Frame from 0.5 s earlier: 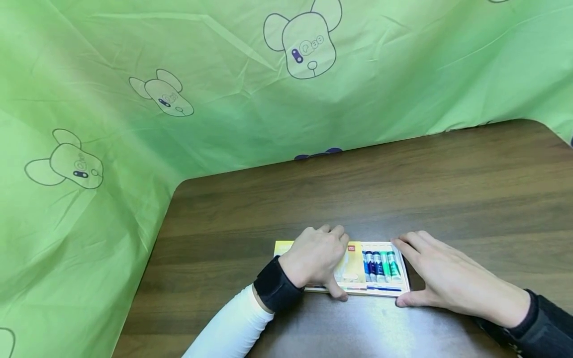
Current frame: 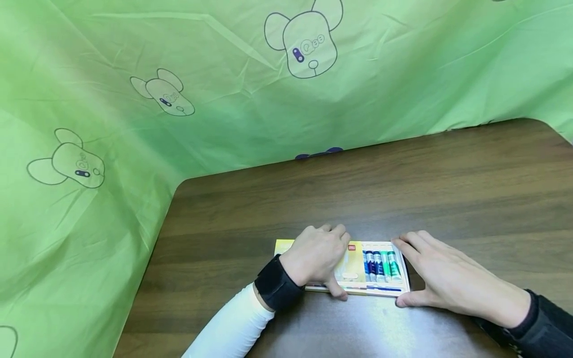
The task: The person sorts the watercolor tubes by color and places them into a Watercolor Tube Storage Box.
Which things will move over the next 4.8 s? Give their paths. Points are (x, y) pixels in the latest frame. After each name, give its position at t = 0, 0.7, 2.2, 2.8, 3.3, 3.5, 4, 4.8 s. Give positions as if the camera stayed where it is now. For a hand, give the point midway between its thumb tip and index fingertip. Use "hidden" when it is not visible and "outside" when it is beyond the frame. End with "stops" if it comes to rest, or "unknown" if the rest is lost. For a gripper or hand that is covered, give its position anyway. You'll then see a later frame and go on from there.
yellow watercolor box sleeve: (319, 264) (323, 263) (320, 262) (320, 262) (324, 263) (325, 263) (326, 263) (333, 264)
white tray of watercolor tubes: (384, 268) (380, 267) (374, 267) (372, 266) (373, 266) (374, 265) (375, 266) hidden
left hand: (351, 273) (355, 273) (354, 272) (352, 271) (357, 272) (352, 271) (289, 264) (294, 267)
right hand: (401, 273) (389, 272) (378, 274) (374, 272) (372, 272) (376, 271) (383, 266) (385, 266)

